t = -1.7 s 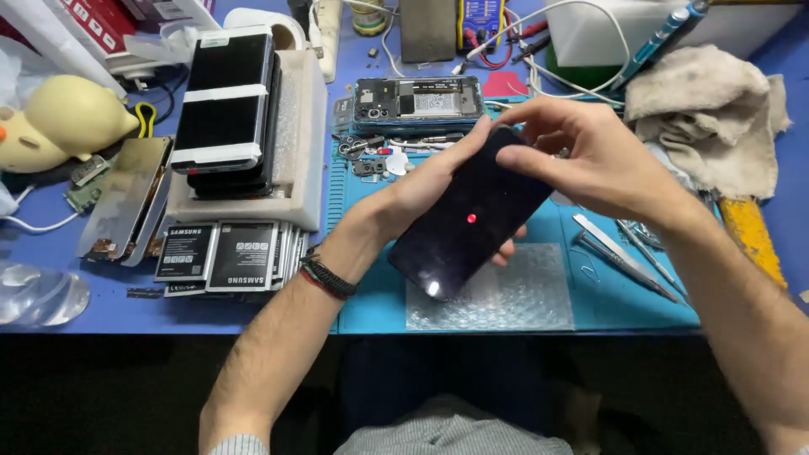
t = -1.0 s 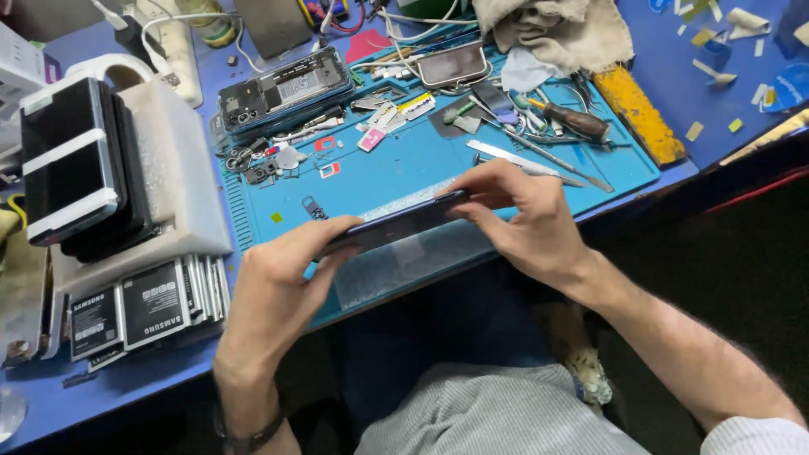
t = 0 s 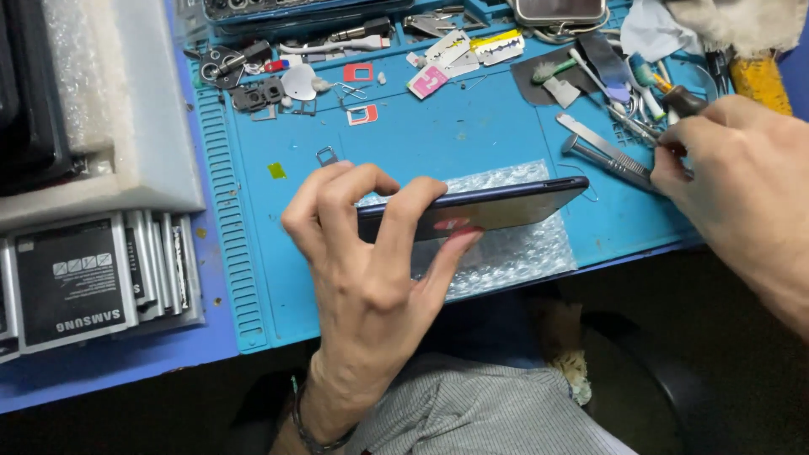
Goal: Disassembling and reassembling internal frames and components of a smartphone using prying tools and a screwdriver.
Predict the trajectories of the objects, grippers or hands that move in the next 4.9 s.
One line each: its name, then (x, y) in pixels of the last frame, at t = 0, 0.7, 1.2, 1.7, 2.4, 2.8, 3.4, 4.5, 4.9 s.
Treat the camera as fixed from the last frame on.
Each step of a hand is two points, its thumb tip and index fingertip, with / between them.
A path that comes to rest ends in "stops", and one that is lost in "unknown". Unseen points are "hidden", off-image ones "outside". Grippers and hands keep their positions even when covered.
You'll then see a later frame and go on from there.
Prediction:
dark blue smartphone: (470, 210) (465, 200) (454, 202) (455, 208) (443, 208) (446, 209) (414, 224) (473, 226) (475, 231)
purple plastic pry pick: (618, 92) (618, 92) (618, 92) (618, 92) (618, 92) (618, 92) (618, 92) (618, 92) (613, 126)
thin metal spudger: (647, 133) (665, 153) (685, 176) (696, 205) hidden hidden (646, 313) (590, 145) (590, 145)
left hand: (478, 220)/(431, 192) (490, 205)/(415, 177) (500, 202)/(413, 181) (483, 199)/(418, 190) (385, 198)/(420, 194) (384, 183)/(423, 192) (454, 184)/(440, 169) (447, 241)/(403, 219) (446, 246)/(393, 222)
right hand: (662, 145)/(675, 137) (713, 137)/(699, 128) (664, 185)/(664, 163) (680, 215)/(629, 182) (658, 236)/(594, 189) (603, 239)/(548, 195) (473, 246)/(432, 202) (689, 132)/(671, 111) (627, 93)/(634, 71)

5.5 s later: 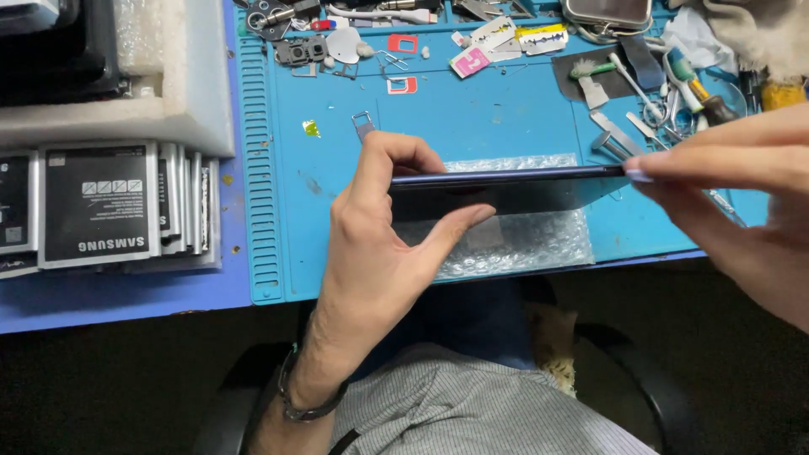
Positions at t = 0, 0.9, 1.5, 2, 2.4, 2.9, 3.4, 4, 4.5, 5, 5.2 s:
dark blue smartphone: (506, 190) (499, 188) (510, 187) (512, 186) (511, 186) (513, 185) (473, 194) (485, 184) (594, 111) (765, 37) (746, 15)
purple plastic pry pick: (637, 174) (618, 178) (658, 182) (663, 187) (655, 188) (625, 186) (478, 203) (559, 161) (601, 136) (716, 92) (728, 65)
left hand: (485, 207)/(431, 173) (508, 197)/(460, 172) (507, 194)/(454, 179) (509, 196)/(455, 179) (509, 199)/(453, 180) (492, 205)/(455, 183) (462, 158)/(461, 184) (451, 204)/(423, 174) (597, 9)/outside outside/(706, 31) outside/(694, 11)
right hand: (650, 202)/(643, 151) (646, 223)/(634, 167) (676, 210)/(665, 158) (683, 223)/(672, 168) (675, 223)/(664, 173) (644, 191)/(633, 169) (515, 239)/(485, 196) (581, 185)/(566, 146) (583, 139)/(629, 142) (711, 88)/(746, 111) (717, 56)/(766, 81)

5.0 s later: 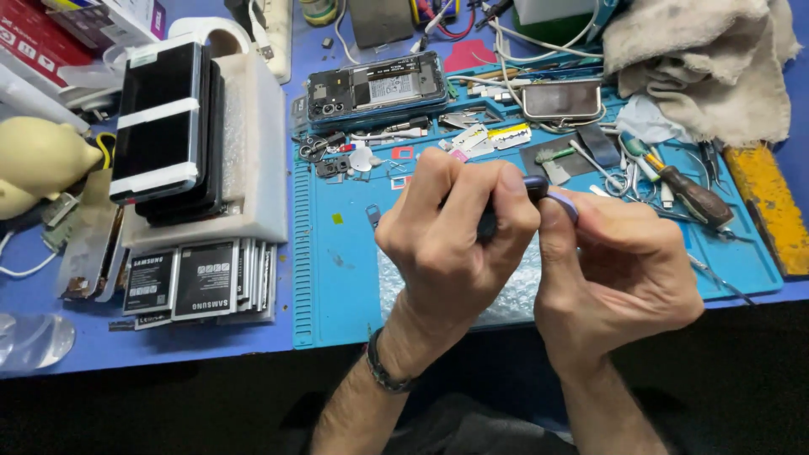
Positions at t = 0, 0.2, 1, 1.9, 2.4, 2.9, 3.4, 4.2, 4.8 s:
dark blue smartphone: (531, 190) (525, 175) (470, 204) (471, 199) (468, 204) (458, 197) (505, 195) (590, 226) (464, 235)
purple plastic pry pick: (562, 203) (557, 189) (568, 212) (570, 211) (579, 243) (489, 209) (562, 199) (714, 225) (573, 247)
left hand: (503, 171)/(506, 184) (493, 157)/(504, 170) (511, 188)/(494, 184) (504, 166)/(492, 181) (491, 175)/(482, 197) (427, 200)/(492, 184) (478, 219)/(493, 182) (627, 234)/(618, 220) (529, 228)/(506, 224)
right hand: (555, 203)/(583, 217) (547, 185)/(578, 201) (552, 217)/(591, 198) (553, 211)/(592, 203) (576, 239)/(581, 265) (529, 242)/(494, 206) (575, 216)/(572, 192) (689, 223)/(737, 225) (560, 242)/(585, 241)

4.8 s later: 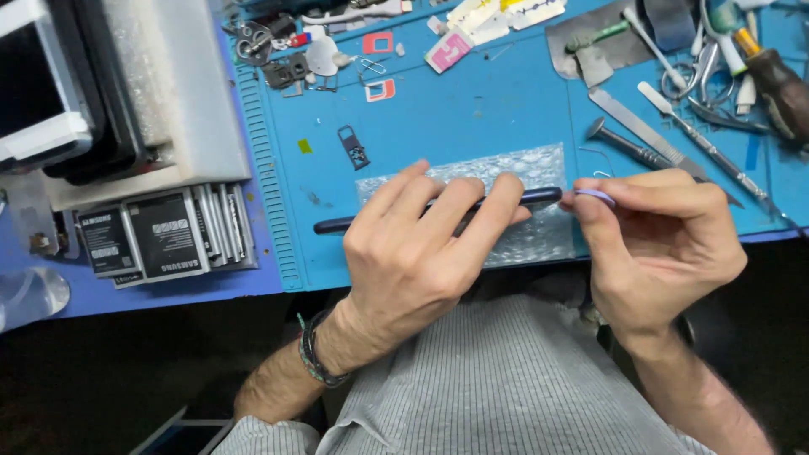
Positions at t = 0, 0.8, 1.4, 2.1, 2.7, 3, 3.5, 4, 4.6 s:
dark blue smartphone: (449, 210) (439, 206) (430, 214) (462, 209) (455, 215) (453, 211) (451, 213) (444, 216) (441, 219)
purple plastic pry pick: (594, 196) (581, 202) (582, 204) (582, 213) (583, 216) (586, 213) (579, 212) (594, 217) (583, 214)
left hand: (536, 212)/(507, 185) (538, 211)/(509, 179) (512, 193)/(529, 166) (566, 210)/(535, 174) (560, 200)/(537, 182) (559, 200)/(537, 180) (545, 196)/(536, 184) (529, 184)/(540, 184) (520, 187)/(534, 192)
right hand: (578, 187)/(611, 189) (571, 197)/(610, 204) (565, 200)/(606, 206) (566, 206)/(595, 213) (571, 206)/(602, 223) (575, 205)/(605, 222) (560, 189)/(591, 221) (577, 198)/(617, 223) (568, 196)/(599, 227)

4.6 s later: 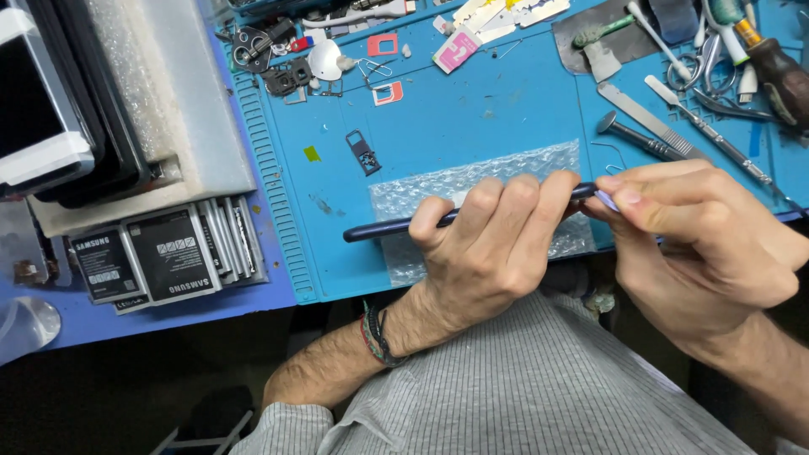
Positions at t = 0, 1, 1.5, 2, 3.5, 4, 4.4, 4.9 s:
dark blue smartphone: (468, 215) (460, 214) (457, 218) (464, 215) (456, 215) (436, 226) (414, 228) (402, 230)
purple plastic pry pick: (607, 201) (605, 200) (615, 210) (611, 203) (547, 213) (445, 241) (419, 247) (359, 265)
left hand: (551, 177)/(561, 182) (537, 178)/(555, 181) (530, 186)/(554, 189) (541, 181)/(557, 188) (467, 227)/(414, 206) (446, 232)/(418, 217) (428, 234)/(381, 209) (413, 238)/(376, 228)
right hand: (590, 184)/(626, 213) (599, 179)/(627, 208) (606, 192)/(637, 222) (605, 189)/(619, 226) (576, 207)/(564, 213) (476, 243)/(468, 237) (454, 236)/(446, 240) (389, 254)/(397, 262)

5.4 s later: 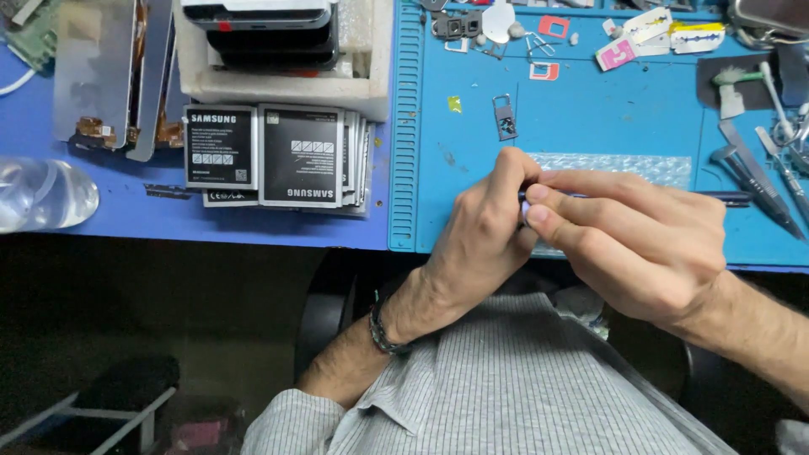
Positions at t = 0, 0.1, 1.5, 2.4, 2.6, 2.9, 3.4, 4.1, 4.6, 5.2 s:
dark blue smartphone: (594, 196) (605, 197) (608, 207) (681, 191) (688, 193) (686, 193) (689, 192) (687, 194) (683, 193) (676, 196)
purple plastic pry pick: (525, 211) (543, 217) (724, 158) hidden hidden hidden hidden hidden hidden hidden
left hand: (536, 199)/(532, 190) (542, 210)/(541, 184) (577, 240)/(581, 169) (693, 279)/(727, 117) (686, 259)/(719, 118) (676, 258)/(711, 121) stops
right hand: (555, 214)/(540, 217) (564, 220)/(555, 219) (617, 278)/(666, 183) (658, 275)/outside (669, 280)/outside (672, 287)/outside (666, 284)/outside (665, 285)/outside (661, 286)/outside (659, 284)/outside

